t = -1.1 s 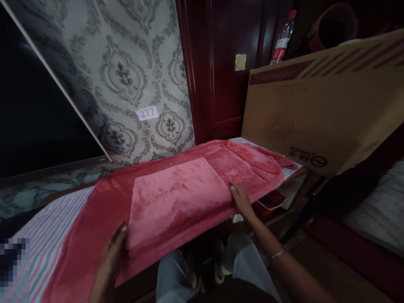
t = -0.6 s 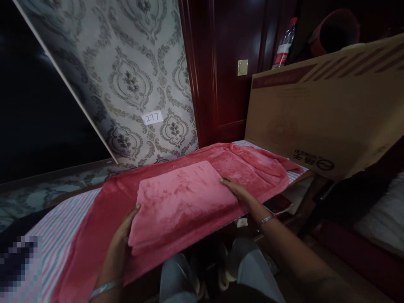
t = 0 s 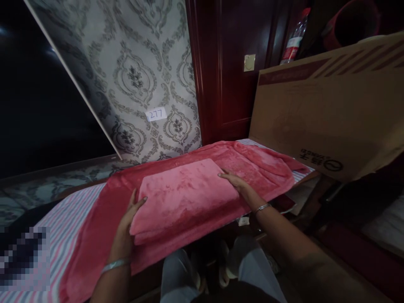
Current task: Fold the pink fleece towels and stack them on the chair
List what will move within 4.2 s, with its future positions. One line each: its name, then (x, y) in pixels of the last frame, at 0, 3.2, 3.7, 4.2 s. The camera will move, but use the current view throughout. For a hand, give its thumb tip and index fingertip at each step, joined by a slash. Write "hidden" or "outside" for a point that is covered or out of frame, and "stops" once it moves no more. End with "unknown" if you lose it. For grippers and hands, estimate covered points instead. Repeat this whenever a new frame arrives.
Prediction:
left hand: (144, 198)/(141, 189) (153, 213)/(138, 210) unknown
right hand: (218, 175)/(216, 167) (207, 158)/(207, 158) (208, 202)/(201, 213) (206, 200)/(206, 196)

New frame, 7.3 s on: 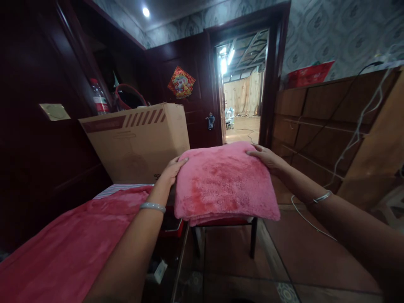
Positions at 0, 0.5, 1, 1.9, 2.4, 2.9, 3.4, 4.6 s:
folded pink fleece towel: (224, 183) (225, 186) (226, 189) (227, 189) (222, 189) (210, 189) (210, 189) hidden
left hand: (192, 158)/(189, 157) (214, 162)/(204, 147) (217, 170)/(207, 157) (216, 171)/(206, 156) (206, 169)/(200, 155) (137, 200)/(138, 192) (74, 267)/(73, 256) outside
right hand: (246, 151)/(242, 144) (217, 160)/(214, 146) (216, 166)/(214, 155) (224, 160)/(224, 152) (223, 159)/(225, 151) (224, 158)/(227, 147) outside unknown

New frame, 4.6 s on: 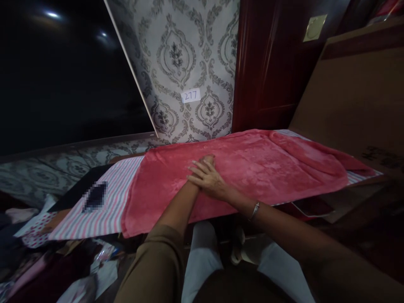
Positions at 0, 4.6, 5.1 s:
large coral-pink fleece towel: (234, 173) (213, 181) (217, 186)
right hand: (199, 183)/(189, 176) (300, 196)/(293, 191) (312, 208)/(306, 204)

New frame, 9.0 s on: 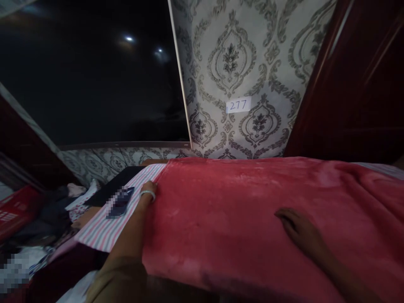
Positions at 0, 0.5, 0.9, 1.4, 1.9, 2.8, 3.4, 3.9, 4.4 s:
large coral-pink fleece towel: (268, 215) (275, 219) (283, 224) (297, 231) (248, 208) hidden hidden (273, 205) (258, 203)
right hand: (284, 219)/(276, 216) (284, 219)/(275, 215) (284, 218)/(276, 216) (280, 214)/(272, 213) (283, 208)/(275, 207) unknown

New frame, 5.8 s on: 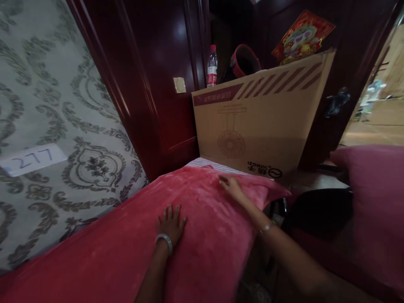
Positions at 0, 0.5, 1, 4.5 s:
large coral-pink fleece towel: (158, 244) (160, 244) (159, 241) (149, 255)
right hand: (220, 183)/(216, 176) (211, 169)/(212, 169) (206, 150)/(206, 149) (173, 175)/(172, 176)

